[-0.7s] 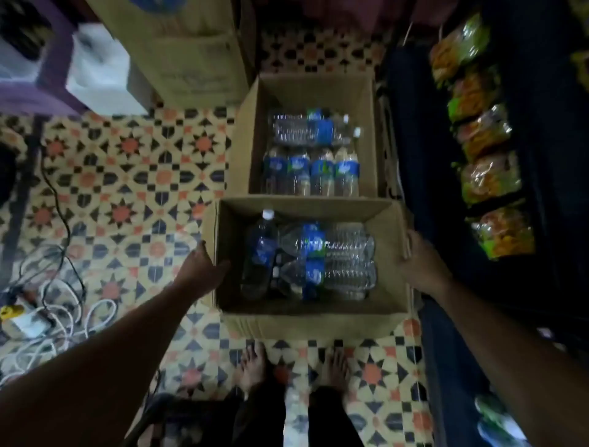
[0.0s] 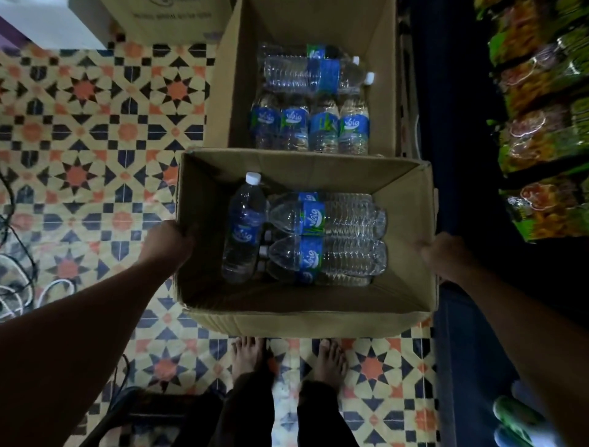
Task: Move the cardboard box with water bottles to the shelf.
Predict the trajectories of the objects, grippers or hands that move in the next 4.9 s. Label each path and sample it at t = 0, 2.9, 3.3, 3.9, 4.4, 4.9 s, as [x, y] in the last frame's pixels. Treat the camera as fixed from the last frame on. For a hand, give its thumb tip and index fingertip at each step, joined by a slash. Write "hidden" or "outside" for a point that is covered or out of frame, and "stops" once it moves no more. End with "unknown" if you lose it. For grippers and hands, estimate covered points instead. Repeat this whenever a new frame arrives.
wide cardboard box of water bottles: [306, 240] outside outside outside outside outside
right hand: [413, 240]/[428, 251] outside unknown

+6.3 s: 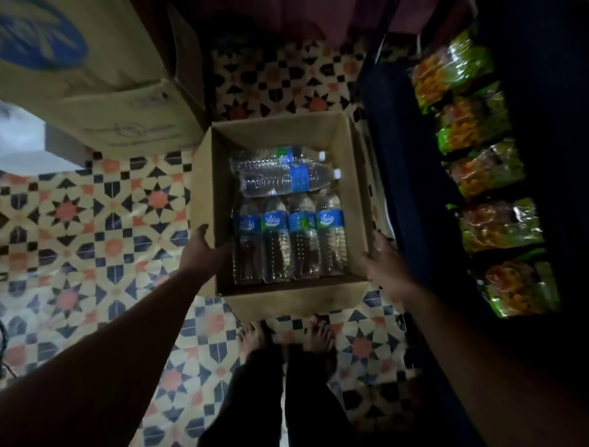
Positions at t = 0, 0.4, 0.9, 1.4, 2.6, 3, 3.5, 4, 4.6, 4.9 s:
squarish cardboard box of water bottles: [283, 212] [293, 216] [300, 213] [292, 224] [257, 320] [241, 338] [233, 337] [234, 319] [232, 321] [229, 324]
left hand: [232, 247]/[203, 228] [242, 216]/[201, 205] [225, 225]/[215, 226] [210, 234]/[206, 231] [118, 385]/[109, 386] [94, 421]/[90, 420] [107, 431]/[106, 431] [119, 410]/[116, 408] [122, 406]/[119, 400] [122, 405]/[119, 400]
right hand: [356, 252]/[372, 227] [342, 216]/[369, 190] [353, 215]/[363, 214] [350, 226]/[362, 230] [330, 376]/[343, 368] [294, 404]/[307, 404] [274, 392]/[287, 394] [275, 379]/[288, 377] [276, 380]/[279, 387] [277, 377]/[286, 382]

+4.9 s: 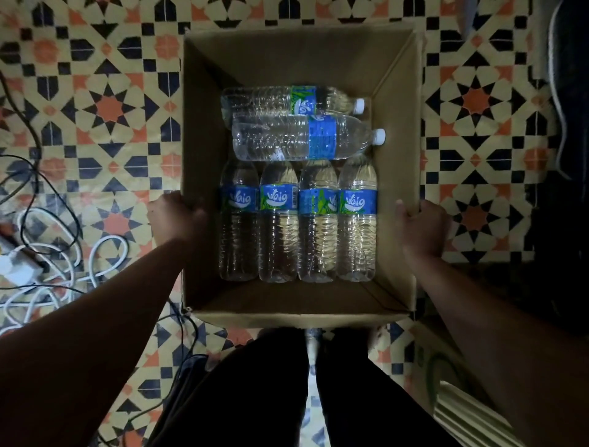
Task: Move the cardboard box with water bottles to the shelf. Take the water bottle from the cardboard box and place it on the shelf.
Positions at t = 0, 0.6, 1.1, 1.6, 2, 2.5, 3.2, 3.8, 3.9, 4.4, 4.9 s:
clear water bottle with blue label: hidden hidden hidden [515, 382] [515, 382] [516, 381] [505, 368] [505, 370] [506, 370] [561, 420] outside
left hand: [195, 205]/[190, 203] [202, 214]/[179, 203] [520, 230]/[504, 216] outside outside [520, 433]/[564, 374] [503, 415]/[524, 368] [501, 414]/[529, 378] [501, 410]/[529, 382] outside/[588, 432] outside
right hand: [403, 200]/[408, 212] [404, 220]/[408, 223] outside outside outside outside outside outside outside outside outside

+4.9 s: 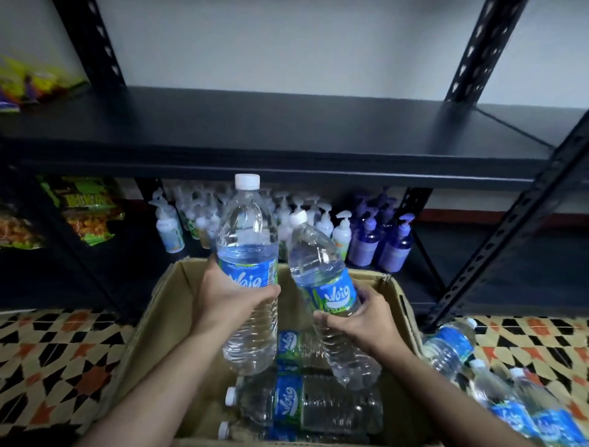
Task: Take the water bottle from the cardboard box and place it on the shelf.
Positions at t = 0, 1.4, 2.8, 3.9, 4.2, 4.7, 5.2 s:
clear water bottle with blue label: [248, 277] outside outside [419, 4] [417, 15] [414, 15] [408, 17]
clear water bottle with blue label: [333, 300] outside [462, 27] stops
left hand: [282, 288]/[243, 261] outside outside [440, 20]/[395, 6] [436, 32]/[391, 17] [415, 90]/[375, 68] [406, 92]/[371, 78]
right hand: [317, 321]/[332, 296] outside [416, 90]/[442, 80] [437, 117]/[453, 110] stops

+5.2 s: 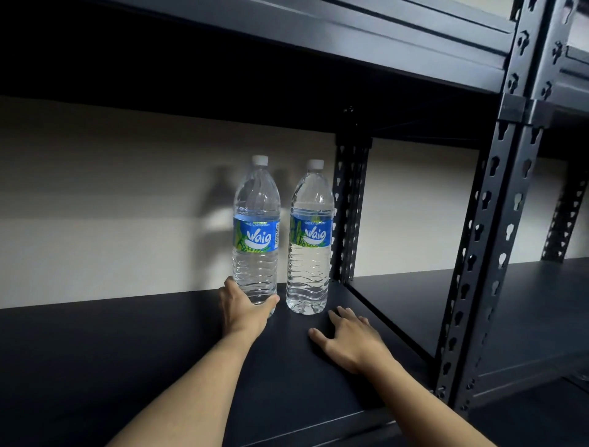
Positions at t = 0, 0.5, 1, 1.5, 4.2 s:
left hand: [277, 295]/[239, 280] [271, 298]/[234, 281] [271, 302]/[234, 284] [212, 378]/[203, 350] outside
right hand: [311, 328]/[329, 309] [311, 328]/[329, 309] [311, 328]/[330, 311] [315, 349]/[319, 348] outside

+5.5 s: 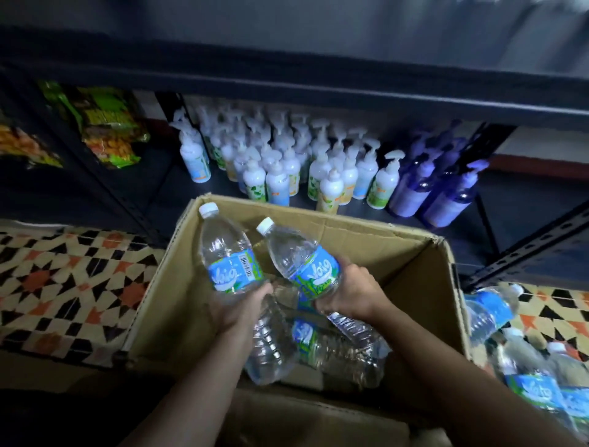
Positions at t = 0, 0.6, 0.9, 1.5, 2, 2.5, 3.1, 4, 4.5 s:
clear water bottle with blue label: [320, 284] [427, 109] outside outside outside outside outside stops
clear water bottle with blue label: [244, 290] [256, 85] outside outside outside outside outside outside outside
left hand: [275, 283]/[260, 291] [330, 120]/[229, 87] outside outside outside outside outside outside outside
right hand: [313, 306]/[325, 263] [356, 152]/[425, 99] outside outside outside outside outside [383, 3]/outside [384, 2]/outside

